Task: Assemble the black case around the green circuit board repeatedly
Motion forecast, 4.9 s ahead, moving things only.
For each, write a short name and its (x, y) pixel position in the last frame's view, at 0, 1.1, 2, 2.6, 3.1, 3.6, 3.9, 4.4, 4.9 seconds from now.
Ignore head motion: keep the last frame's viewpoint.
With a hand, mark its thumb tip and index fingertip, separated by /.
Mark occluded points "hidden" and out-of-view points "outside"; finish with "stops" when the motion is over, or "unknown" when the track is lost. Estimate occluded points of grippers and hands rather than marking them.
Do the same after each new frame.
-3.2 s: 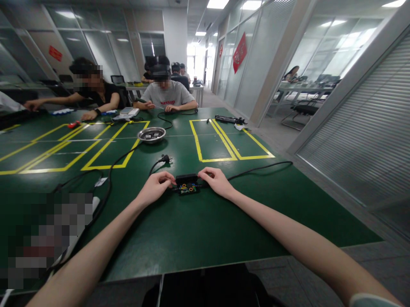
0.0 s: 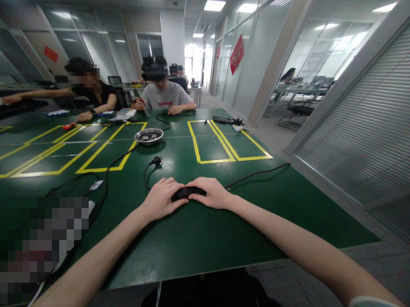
black case top half: (188, 191) (191, 190) (189, 189) (250, 138) (250, 153) (255, 154) (257, 153) (259, 152) (253, 153)
black case bottom half: (188, 196) (191, 196) (189, 193) (248, 141) (248, 157) (252, 157) (251, 156) (248, 158) (247, 157)
left hand: (187, 201)/(185, 191) (187, 198)/(187, 189) (187, 195)/(187, 187) (186, 199)/(192, 185) (185, 202)/(191, 190) (185, 201)/(190, 194) stops
right hand: (187, 197)/(184, 190) (193, 199)/(189, 190) (191, 198)/(190, 191) (245, 143)/(247, 136) (244, 156)/(247, 151) (247, 154)/(251, 153) (249, 153)/(252, 152) (254, 152)/(257, 151) (243, 154)/(250, 155)

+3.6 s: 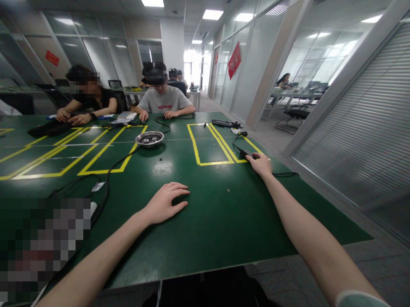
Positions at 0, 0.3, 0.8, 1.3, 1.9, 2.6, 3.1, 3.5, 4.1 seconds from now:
black case top half: (254, 156) (256, 155) (258, 155) (252, 156) (247, 157) (186, 189) (186, 181) stops
black case bottom half: (251, 159) (250, 158) (247, 160) (246, 159) (239, 161) (194, 208) stops
green circuit board with power cords: hidden (251, 157) (251, 158) (249, 157) (245, 159) (191, 195) (189, 193) (186, 191) (185, 186)
left hand: (186, 202)/(191, 195) (186, 203)/(191, 195) (186, 203)/(190, 197) (186, 203)/(190, 197) (186, 204)/(190, 198) (187, 209)/(188, 192) (186, 206)/(186, 185) (185, 201)/(184, 181) (174, 190)/(173, 190)
right hand: (247, 157)/(250, 155) (248, 155)/(251, 154) (253, 154)/(256, 153) (242, 157)/(249, 157) (240, 161)/(244, 158) (194, 201)/(188, 190) (200, 190)/(205, 192) (196, 189)/(201, 190) (195, 184)/(200, 186)

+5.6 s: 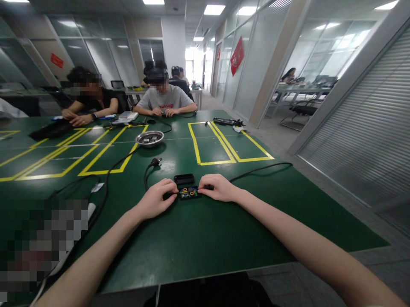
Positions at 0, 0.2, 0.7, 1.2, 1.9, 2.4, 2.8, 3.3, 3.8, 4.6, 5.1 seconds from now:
black case top half: (184, 179) (184, 179) (185, 180) (187, 181) (187, 181) (188, 187) (186, 183) (184, 186) (185, 186) (195, 177) (246, 149)
black case bottom half: (188, 198) (188, 199) (187, 196) (187, 197) (187, 197) (187, 196) (185, 189) (183, 192) (183, 193) (193, 182) (244, 153)
left hand: (175, 195)/(175, 198) (175, 196)/(175, 198) (181, 198)/(181, 176) (182, 198)/(184, 177) (182, 198)/(186, 175) (183, 198)/(182, 191) (182, 189)/(184, 184) (186, 191)/(185, 184) (186, 194)/(183, 189) (183, 191)/(185, 177) (186, 198)/(189, 195)
right hand: (198, 193)/(201, 193) (198, 202)/(201, 194) (195, 185)/(193, 181) (198, 183)/(190, 177) (198, 182)/(191, 176) (196, 184)/(191, 179) (192, 191)/(187, 183) (193, 192)/(185, 190) (190, 194)/(185, 185) (199, 183)/(191, 173) (244, 153)/(245, 145)

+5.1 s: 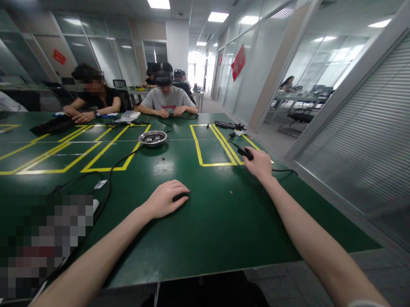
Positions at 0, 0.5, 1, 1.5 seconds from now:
black case top half: (247, 153) (254, 158) stops
black case bottom half: (245, 156) (252, 160) stops
right hand: (245, 157)/(246, 149) (250, 159)/(254, 154) (257, 155)/(260, 155) (249, 159)/(255, 158)

